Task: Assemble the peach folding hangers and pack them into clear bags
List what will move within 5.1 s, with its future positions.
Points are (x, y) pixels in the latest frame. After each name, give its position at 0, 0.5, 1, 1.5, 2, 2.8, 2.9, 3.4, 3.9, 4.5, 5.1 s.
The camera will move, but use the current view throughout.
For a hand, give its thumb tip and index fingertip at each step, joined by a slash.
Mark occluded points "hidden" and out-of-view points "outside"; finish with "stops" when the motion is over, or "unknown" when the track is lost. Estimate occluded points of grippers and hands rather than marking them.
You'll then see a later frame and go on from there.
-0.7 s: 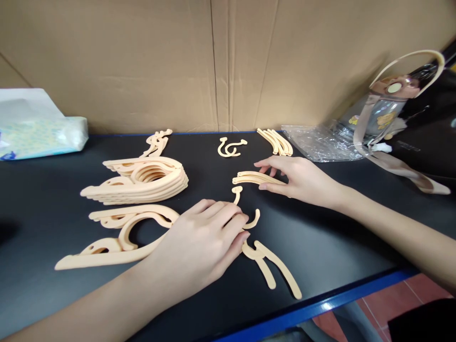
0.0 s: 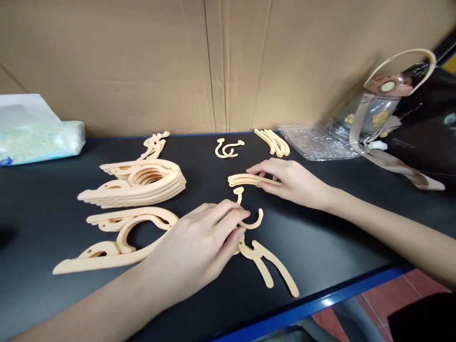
peach curved hanger arm: (251, 181) (244, 182) (246, 183) (263, 191) (271, 199) (227, 239) (227, 245) (243, 233) (242, 234) (244, 240) (244, 241)
peach hanger hook: (249, 226) (241, 222) (251, 218) (275, 157) (277, 162) (264, 178) (264, 178) (261, 194) (261, 197) (250, 189) (268, 173)
left hand: (238, 228)/(247, 219) (213, 211)/(229, 206) (217, 201)/(233, 192) (238, 192)/(230, 192) (247, 166)/(245, 169) (253, 199)/(262, 218) (256, 202)/(264, 221) (261, 206)/(266, 226) (262, 209)/(264, 225) (265, 210)/(265, 231) (267, 212)/(263, 232)
right hand: (256, 184)/(248, 175) (265, 206)/(252, 218) (257, 212)/(256, 217) (283, 160)/(275, 161) (280, 158)/(268, 161) (262, 203)/(251, 191) (261, 202)/(251, 194) (258, 201)/(249, 197) (257, 205)/(249, 202) (257, 213)/(251, 211) (261, 221)/(257, 216)

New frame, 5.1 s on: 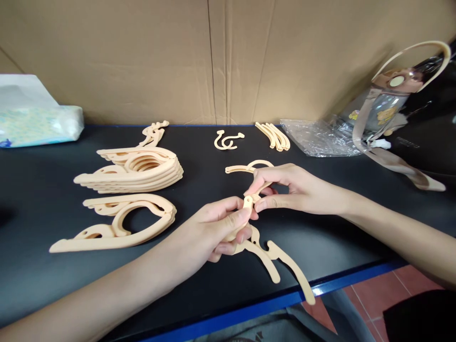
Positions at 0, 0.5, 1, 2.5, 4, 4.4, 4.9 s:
peach curved hanger arm: (246, 169) (246, 169) (246, 169) (261, 193) (265, 203) (274, 163) (272, 177)
peach curved hanger arm: (237, 230) (235, 237) (236, 243) (208, 239) (208, 256) (236, 183) (237, 191)
peach hanger hook: (264, 163) (265, 167) (259, 174) (221, 161) (226, 165) (240, 122) (249, 155)
left hand: (260, 203)/(256, 222) (266, 209)/(257, 230) (268, 216)/(258, 237) (232, 183)/(243, 185) (248, 201)/(253, 192) (236, 187)/(239, 175) (230, 197)/(234, 195)
right hand: (254, 211)/(250, 207) (255, 221)/(256, 216) (255, 230)/(257, 224) (258, 184)/(291, 190) (255, 185)/(300, 192) (265, 152)/(297, 174) (274, 179)/(295, 183)

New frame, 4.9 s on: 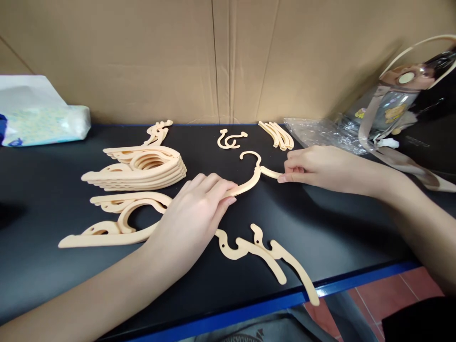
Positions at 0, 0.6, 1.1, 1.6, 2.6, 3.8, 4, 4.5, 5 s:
peach curved hanger arm: (276, 176) (302, 168) (308, 168) (308, 168) (308, 168) (319, 171) (315, 173) stops
peach curved hanger arm: (241, 189) (264, 185) (263, 185) (263, 185) (263, 185) (262, 191) (260, 196) (261, 202) (260, 206)
peach hanger hook: (253, 153) (274, 147) (274, 146) (274, 146) (274, 146) (274, 155) (267, 156) (273, 150) (271, 162)
peach notched hanger extension: (254, 249) (255, 248) (252, 238) (227, 185) (237, 224) (229, 207) (229, 208) (235, 211) (237, 200)
peach notched hanger extension: (286, 256) (286, 256) (284, 237) (288, 230) stops
left hand: (233, 195)/(237, 194) (258, 243)/(258, 224) (240, 234)/(241, 238) (236, 187)/(247, 180) (264, 222)/(261, 214) (246, 209)/(222, 219) (246, 208)/(223, 220) (242, 215)/(224, 226) (241, 219)/(225, 233)
right hand: (277, 178)/(300, 182) (285, 172)/(291, 170) (284, 246)/(305, 239) (253, 225)/(261, 227) (260, 207)/(264, 212) (258, 199)/(259, 197) (258, 206)/(258, 203) (258, 215)/(259, 210) (258, 218)/(260, 213)

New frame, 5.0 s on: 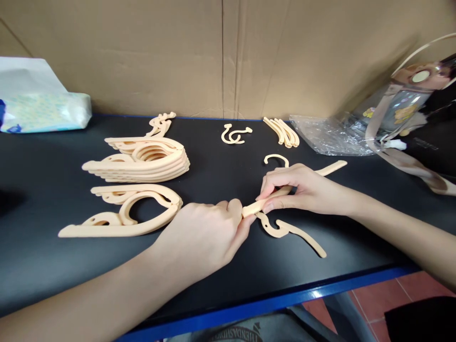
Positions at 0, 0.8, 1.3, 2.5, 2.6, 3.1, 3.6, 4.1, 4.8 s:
peach curved hanger arm: (326, 170) (302, 167) (294, 180) (282, 190) (285, 191) (263, 192) (251, 204) (262, 201) (260, 202)
peach curved hanger arm: (265, 202) (267, 195) (264, 198) (251, 196) (250, 191) (222, 175) (209, 166) (204, 166) (202, 164)
peach hanger hook: (280, 157) (280, 144) (276, 148) (260, 166) (255, 168) (241, 162) (236, 173) (229, 171) (231, 171)
peach notched hanger extension: (241, 196) (246, 174) hidden (213, 177) (231, 167) (225, 156) stops
peach notched hanger extension: (291, 229) (291, 229) (291, 229) (291, 229) (291, 229) (291, 229) (308, 217) (298, 182) (281, 201)
left hand: (245, 215)/(228, 228) (235, 196)/(254, 201) (239, 208)/(260, 201) (226, 199)/(242, 194) (233, 199)/(244, 187) (243, 207)/(250, 190) (235, 199)/(229, 188) (256, 203)/(258, 209) (262, 204)/(266, 197)
right hand: (263, 214)/(265, 209) (282, 199)/(283, 188) (271, 201)/(270, 180) (267, 203)/(271, 184) (266, 206)/(267, 188) (269, 222)/(281, 208) (295, 223)/(302, 228) (286, 194)/(288, 193) (283, 208)/(272, 209)

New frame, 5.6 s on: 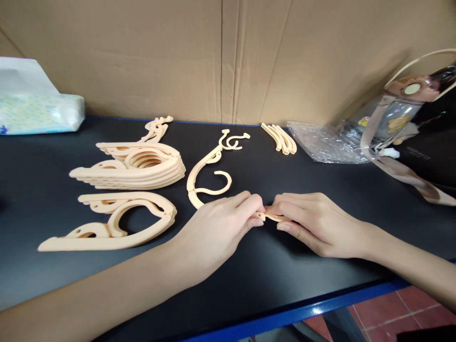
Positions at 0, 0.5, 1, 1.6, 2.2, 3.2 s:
peach curved hanger arm: (258, 217) (253, 217) (263, 209) (266, 214) (265, 212) (277, 195)
peach curved hanger arm: (196, 170) (194, 170) (201, 169) (209, 169) (217, 169) (268, 233)
peach hanger hook: (228, 178) (230, 178) (243, 163) (232, 167) (239, 172) (264, 201)
peach notched hanger extension: (214, 157) (210, 155) (202, 155) (216, 158) (224, 160) (249, 212)
peach notched hanger extension: (276, 219) (278, 225) (280, 192) (264, 202) (281, 207) (257, 193)
left hand: (259, 214)/(258, 225) (259, 217)/(264, 210) (250, 201)/(237, 179) (254, 205)/(237, 182) (253, 206)/(243, 192) (264, 235)/(258, 181)
right hand: (278, 225)/(273, 227) (275, 232)/(279, 228) (297, 208)/(283, 210) (286, 237)/(269, 212) (290, 219)/(272, 215) (290, 213)/(275, 197)

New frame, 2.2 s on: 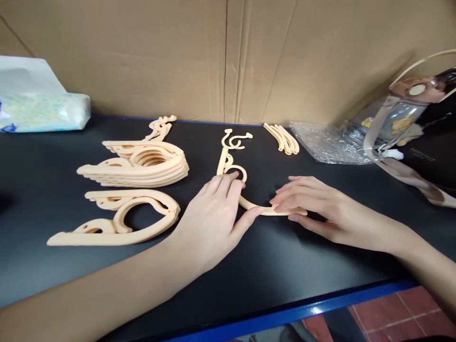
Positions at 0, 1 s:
peach curved hanger arm: (268, 211) (280, 194)
peach curved hanger arm: (221, 168) (271, 232)
peach hanger hook: (242, 171) (267, 200)
peach notched hanger extension: (228, 159) (252, 210)
peach notched hanger extension: (284, 206) (260, 192)
left hand: (256, 205)/(246, 191) (266, 234)/(262, 180)
right hand: (292, 218)/(275, 214) (293, 213)/(278, 197)

